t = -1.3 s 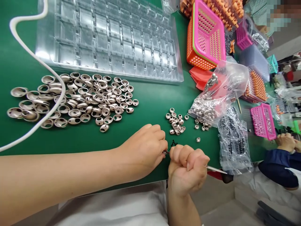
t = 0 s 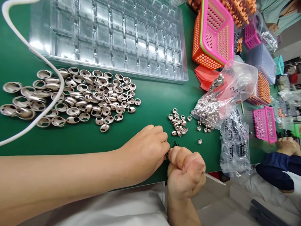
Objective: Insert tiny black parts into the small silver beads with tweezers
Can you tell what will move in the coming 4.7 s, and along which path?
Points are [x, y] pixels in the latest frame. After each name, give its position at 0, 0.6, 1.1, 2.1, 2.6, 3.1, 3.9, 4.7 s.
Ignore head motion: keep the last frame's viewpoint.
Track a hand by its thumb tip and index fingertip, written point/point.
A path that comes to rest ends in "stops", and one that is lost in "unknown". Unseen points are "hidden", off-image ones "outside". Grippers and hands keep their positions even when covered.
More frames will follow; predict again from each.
metal tweezers: [196, 169] [191, 173] [214, 174] [205, 170] [205, 169] [204, 169] [204, 169] [209, 173]
small silver bead: [166, 155] [168, 155] [170, 155] [175, 160] [175, 159] [175, 159] [175, 160] [180, 157]
left hand: [166, 152]/[161, 158] [164, 151]/[160, 157] [167, 156]/[170, 156] [172, 162]/[175, 161] [172, 162]/[175, 161] [172, 162]/[174, 161] [173, 162]/[174, 160] [184, 164]/[179, 159]
right hand: [201, 160]/[185, 173] [189, 160]/[179, 174] [231, 168]/[207, 177] [217, 166]/[197, 174] [217, 164]/[197, 173] [217, 164]/[198, 174] [216, 164]/[198, 174] [212, 167]/[199, 173]

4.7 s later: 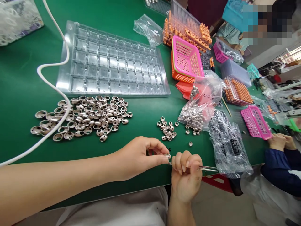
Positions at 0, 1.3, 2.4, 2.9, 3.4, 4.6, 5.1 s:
metal tweezers: [194, 167] [191, 172] [190, 159] [192, 162] [196, 176] [199, 177] [199, 177]
small silver bead: [168, 156] [169, 159] hidden [160, 158] [160, 156] hidden hidden
left hand: [171, 160]/[168, 159] [174, 160]/[168, 164] [158, 162]/[157, 162] [159, 161]/[158, 160] [160, 156]/[160, 156] [160, 154]/[159, 153] [166, 156]/[161, 157]
right hand: [196, 161]/[186, 168] [170, 161]/[173, 159] [188, 156]/[193, 141] [197, 162]/[202, 147] [188, 161]/[191, 151] [190, 161]/[187, 152] [191, 162]/[188, 153]

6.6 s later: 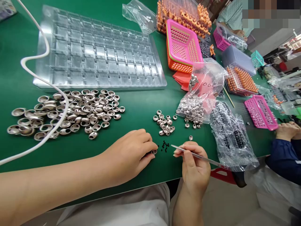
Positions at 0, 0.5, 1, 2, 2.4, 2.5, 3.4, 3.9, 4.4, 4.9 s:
metal tweezers: [200, 156] [196, 153] [194, 153] [193, 153] [193, 153] [192, 153] [192, 154] [191, 156] [189, 156] [189, 157]
left hand: [152, 152]/[156, 153] [154, 151]/[156, 152] [153, 149]/[156, 151] [153, 149]/[156, 152] [153, 148]/[156, 151] [153, 148]/[156, 151] [152, 150]/[155, 153] [156, 162]/[158, 166] [153, 167]/[151, 169] [149, 169]/[151, 169]
right hand: [187, 150]/[186, 149] [183, 148]/[184, 144] [181, 148]/[182, 147] [178, 149]/[180, 148] [179, 149]/[180, 147] [178, 149]/[180, 147] [178, 150]/[178, 150] [177, 153]/[178, 152] [175, 153]/[175, 152] [174, 153]/[174, 154]

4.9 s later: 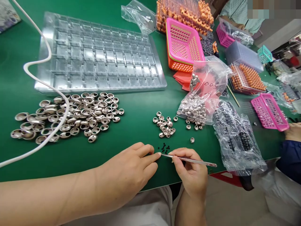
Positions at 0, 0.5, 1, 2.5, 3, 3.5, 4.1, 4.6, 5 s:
metal tweezers: [189, 160] [190, 160] [189, 160] [188, 159] [187, 160] [188, 161] [187, 161] [190, 161] [187, 176]
left hand: [148, 172]/[150, 172] [149, 173]/[150, 172] [149, 175]/[151, 171] [148, 176]/[151, 174] [149, 175]/[150, 174] [148, 172]/[149, 173] [148, 172]/[147, 173] [148, 172]/[150, 173] [152, 155]/[153, 156]
right hand: [174, 157]/[174, 157] [175, 156]/[174, 156] [174, 157]/[173, 156] [173, 156]/[173, 156] [172, 156]/[172, 156] [173, 158]/[173, 158] [172, 158]/[172, 157] [174, 157]/[175, 158] [170, 165]/[171, 164]

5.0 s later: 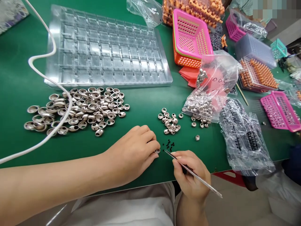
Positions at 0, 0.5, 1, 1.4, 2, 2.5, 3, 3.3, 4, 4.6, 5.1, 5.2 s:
metal tweezers: [193, 173] [192, 174] [192, 174] [197, 175] [187, 174] [186, 175] [186, 175] [186, 175] hidden hidden [201, 165] [202, 159]
right hand: [175, 161]/[176, 161] [174, 161]/[175, 160] [174, 161]/[174, 161] [175, 164]/[178, 163] [170, 162]/[169, 162] stops

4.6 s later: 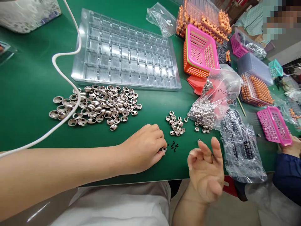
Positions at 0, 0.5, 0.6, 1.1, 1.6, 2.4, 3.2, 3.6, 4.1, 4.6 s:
metal tweezers: hidden [205, 165] [206, 160] [216, 161] [211, 162] [199, 155] [192, 153] [191, 153] [190, 155] [192, 154]
right hand: [212, 177]/[214, 142] [213, 174]/[196, 152] [204, 177]/[197, 148] [212, 161]/[205, 148] [198, 158]/[204, 154] [210, 148]/[188, 159] [200, 146]/[186, 161] [199, 147]/[186, 161] [192, 146]/[182, 162] [195, 146]/[185, 162]

